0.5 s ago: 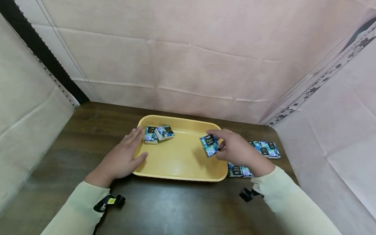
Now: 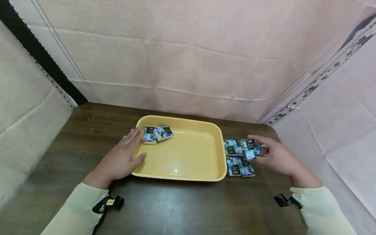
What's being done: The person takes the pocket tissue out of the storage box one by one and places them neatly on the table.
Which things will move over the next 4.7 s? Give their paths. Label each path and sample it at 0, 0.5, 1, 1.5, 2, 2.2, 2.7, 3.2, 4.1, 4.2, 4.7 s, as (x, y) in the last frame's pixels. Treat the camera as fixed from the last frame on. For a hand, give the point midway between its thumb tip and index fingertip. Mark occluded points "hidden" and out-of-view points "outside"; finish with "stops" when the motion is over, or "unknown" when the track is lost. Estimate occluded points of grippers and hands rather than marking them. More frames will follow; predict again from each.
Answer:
blue floral pocket tissue pack: (251, 149) (263, 163) (258, 166) stops
blue floral pocket tissue pack: (163, 133) (163, 133) (163, 133) (163, 133) (163, 133) (163, 133) (163, 133) (163, 133) (175, 134) (180, 135) (217, 143)
right hand: (249, 147) (262, 160) (258, 164) (258, 159) (223, 139) (205, 137) (176, 135) (165, 135) (175, 135) (180, 135) (216, 142)

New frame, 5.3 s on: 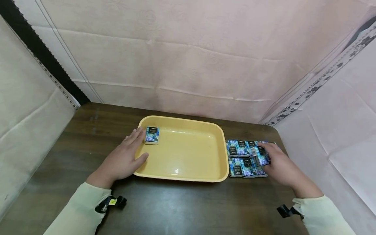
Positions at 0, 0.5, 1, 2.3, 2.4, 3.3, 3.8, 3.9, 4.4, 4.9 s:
blue floral pocket tissue pack: (260, 155) (273, 165) stops
blue floral pocket tissue pack: (152, 135) (152, 135) (152, 135) (152, 135) (152, 135) (151, 135) (164, 134) (170, 134) (230, 134) (282, 152)
right hand: (259, 155) (275, 165) (272, 166) (192, 136) (184, 136) (153, 134) (166, 132) (173, 131) (233, 134) (281, 151)

